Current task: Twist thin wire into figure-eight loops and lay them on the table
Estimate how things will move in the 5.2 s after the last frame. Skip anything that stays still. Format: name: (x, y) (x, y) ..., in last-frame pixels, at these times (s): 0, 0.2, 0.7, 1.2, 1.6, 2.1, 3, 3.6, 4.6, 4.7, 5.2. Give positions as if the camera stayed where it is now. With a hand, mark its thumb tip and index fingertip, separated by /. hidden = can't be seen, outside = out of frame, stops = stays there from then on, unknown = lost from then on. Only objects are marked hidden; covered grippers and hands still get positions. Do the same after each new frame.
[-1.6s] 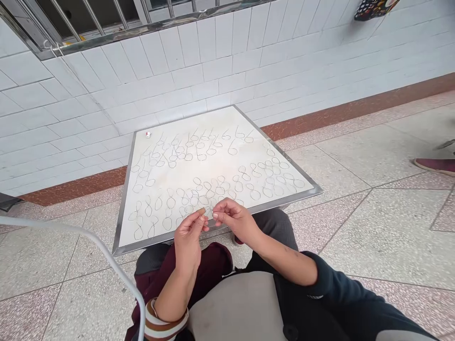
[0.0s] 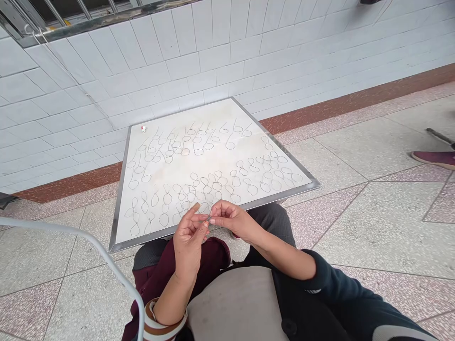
thin dark wire loop: (208, 224) (209, 225) (209, 228) (209, 231) (210, 234) (212, 236) (205, 230) stops
left hand: (207, 221)/(198, 206) (209, 222)/(200, 206) (207, 221)/(198, 206) (206, 221)/(194, 205) (207, 224)/(195, 208) (210, 226)/(198, 210) (200, 222)/(189, 209) (198, 222)/(190, 210) stops
right hand: (211, 221)/(213, 217) (211, 222)/(213, 218) (211, 223)/(211, 218) (207, 226)/(211, 221) (208, 227)/(210, 223) (210, 222)/(212, 226) (209, 226)/(206, 225) (209, 224)/(204, 225) (206, 229)/(204, 228) stops

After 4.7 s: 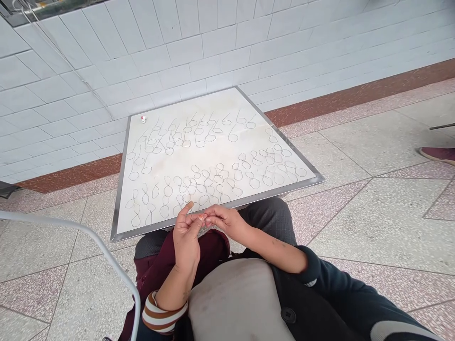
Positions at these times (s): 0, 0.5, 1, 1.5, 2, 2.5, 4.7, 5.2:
right hand: (207, 220)/(204, 219) (207, 219)/(203, 219) (209, 217)/(206, 217) (210, 215)/(209, 215) (213, 212)/(212, 211) (213, 211)/(211, 212) (232, 208)/(229, 208) (203, 267)/(201, 267)

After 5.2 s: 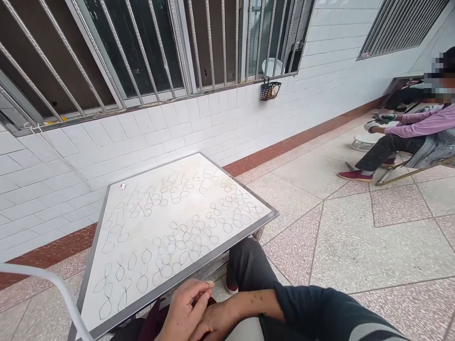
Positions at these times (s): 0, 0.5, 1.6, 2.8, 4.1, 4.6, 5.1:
thin dark wire loop: (203, 189) (203, 189) hidden (180, 277) (188, 319) (183, 292) (188, 290)
left hand: (209, 294)/(215, 287) (190, 289)/(194, 281) (188, 288)/(195, 286) (174, 278)/(176, 265) (186, 307)/(190, 299) (180, 285)/(186, 276) (187, 289)/(193, 286)

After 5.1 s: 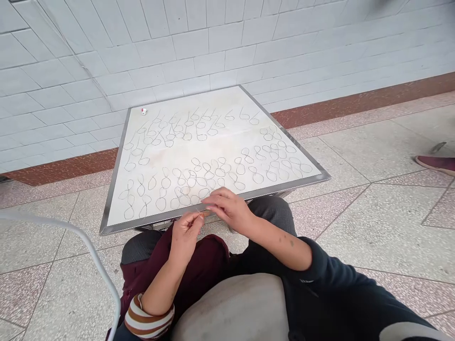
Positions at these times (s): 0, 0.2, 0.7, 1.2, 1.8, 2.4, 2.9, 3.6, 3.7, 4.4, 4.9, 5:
thin dark wire loop: (204, 218) (205, 229) (208, 230) (204, 227) (200, 218) stops
left hand: (203, 217)/(208, 216) (207, 220)/(213, 222) (213, 223)/(218, 224) (209, 223)/(215, 222) (199, 218)/(205, 215) (198, 219)/(204, 217) (202, 220)/(207, 213) (200, 220)/(204, 213) (200, 220)/(202, 211) (201, 221)/(198, 205) (196, 219)/(201, 207) (197, 220)/(203, 209)
right hand: (209, 208)/(202, 208) (206, 208)/(198, 210) (206, 205)/(208, 209) (205, 199)/(206, 201) (198, 209)/(201, 208) (200, 209)/(201, 211) (202, 209)/(203, 211) stops

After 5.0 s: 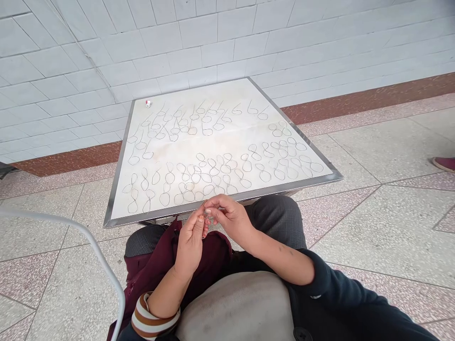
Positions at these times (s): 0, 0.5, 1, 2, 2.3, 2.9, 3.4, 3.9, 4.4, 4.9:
left hand: (202, 217)/(208, 206) (203, 218)/(207, 205) (202, 220)/(197, 201) (203, 220)/(195, 200) (206, 220)/(201, 201) (198, 218)/(190, 200) (200, 218)/(188, 199) (200, 217)/(189, 200) (197, 216)/(187, 201) (198, 219)/(194, 203)
right hand: (207, 210)/(206, 211) (207, 211)/(205, 212) (206, 212)/(205, 212) (207, 211)/(206, 219) (209, 209)/(206, 217) (203, 209)/(198, 217) (205, 209)/(203, 218) (207, 209)/(204, 210) (206, 213)/(200, 208) (205, 220)/(202, 213)

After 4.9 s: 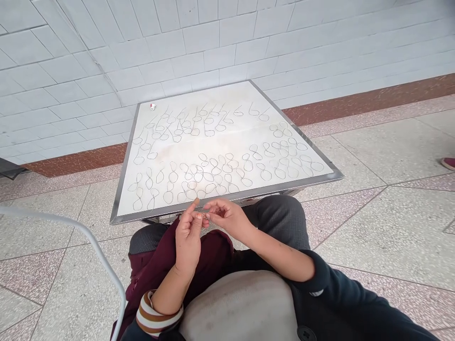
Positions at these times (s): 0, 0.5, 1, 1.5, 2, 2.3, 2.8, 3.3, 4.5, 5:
left hand: (201, 215)/(196, 200) (197, 213)/(196, 203) (197, 213)/(196, 205) (201, 216)/(197, 205) (205, 217)/(199, 202) (205, 217)/(200, 201) (207, 215)/(195, 198) (211, 217)/(193, 195) (200, 212)/(200, 203) (205, 214)/(206, 204)

